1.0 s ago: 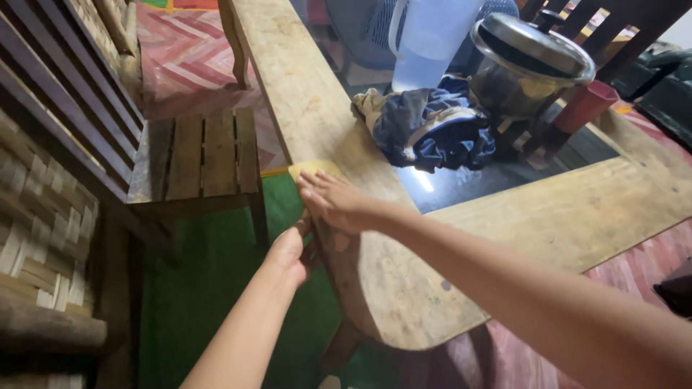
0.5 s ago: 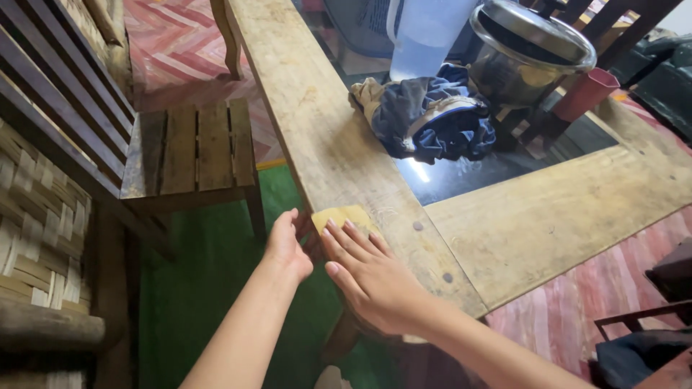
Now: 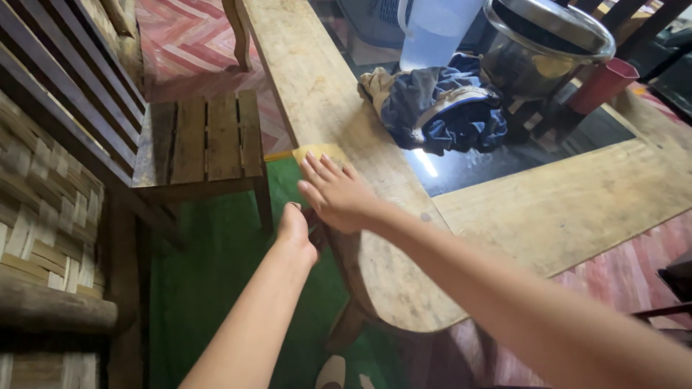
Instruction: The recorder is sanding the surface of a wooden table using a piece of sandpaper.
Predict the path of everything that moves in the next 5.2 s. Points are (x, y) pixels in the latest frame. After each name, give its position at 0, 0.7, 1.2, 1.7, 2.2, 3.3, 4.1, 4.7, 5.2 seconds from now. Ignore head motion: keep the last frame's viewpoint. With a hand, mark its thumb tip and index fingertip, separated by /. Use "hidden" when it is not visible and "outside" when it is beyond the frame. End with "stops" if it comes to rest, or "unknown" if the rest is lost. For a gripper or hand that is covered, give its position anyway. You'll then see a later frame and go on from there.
yellow sandpaper piece: (320, 159) (321, 152) (376, 221) (359, 167) (365, 163) (373, 149) (324, 153) (352, 198) (463, 277)
left hand: (301, 203)/(320, 200) (293, 198)/(321, 201) (321, 181)/(320, 209) (332, 182)/(320, 212) (326, 183)/(325, 212) (359, 197)/(343, 161) (285, 199)/(310, 189) (312, 196)/(312, 190) (327, 202)/(313, 195)
right hand: (306, 197)/(303, 168) (312, 181)/(307, 155) (368, 264)/(359, 227) (353, 199)/(346, 175) (357, 194)/(352, 168) (366, 181)/(360, 158) (322, 178)/(313, 158) (348, 236)/(339, 205) (455, 325)/(441, 282)

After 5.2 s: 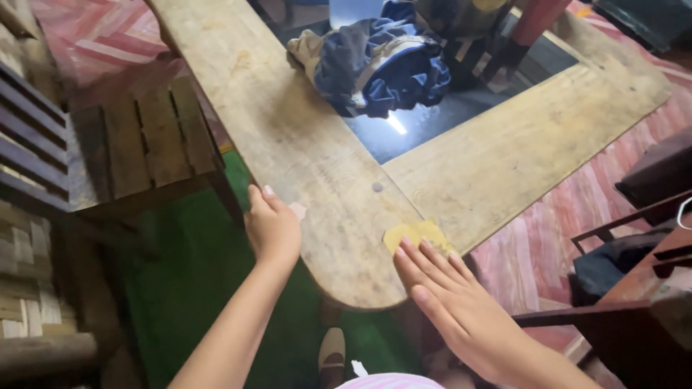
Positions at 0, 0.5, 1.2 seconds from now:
yellow sandpaper piece: (416, 239) (347, 120) (337, 117)
left hand: (272, 188)/(257, 183) (310, 153)/(281, 119) (315, 139)/(294, 111)
right hand: (414, 289)/(398, 248) (338, 151)/(327, 128) (332, 146)/(324, 123)

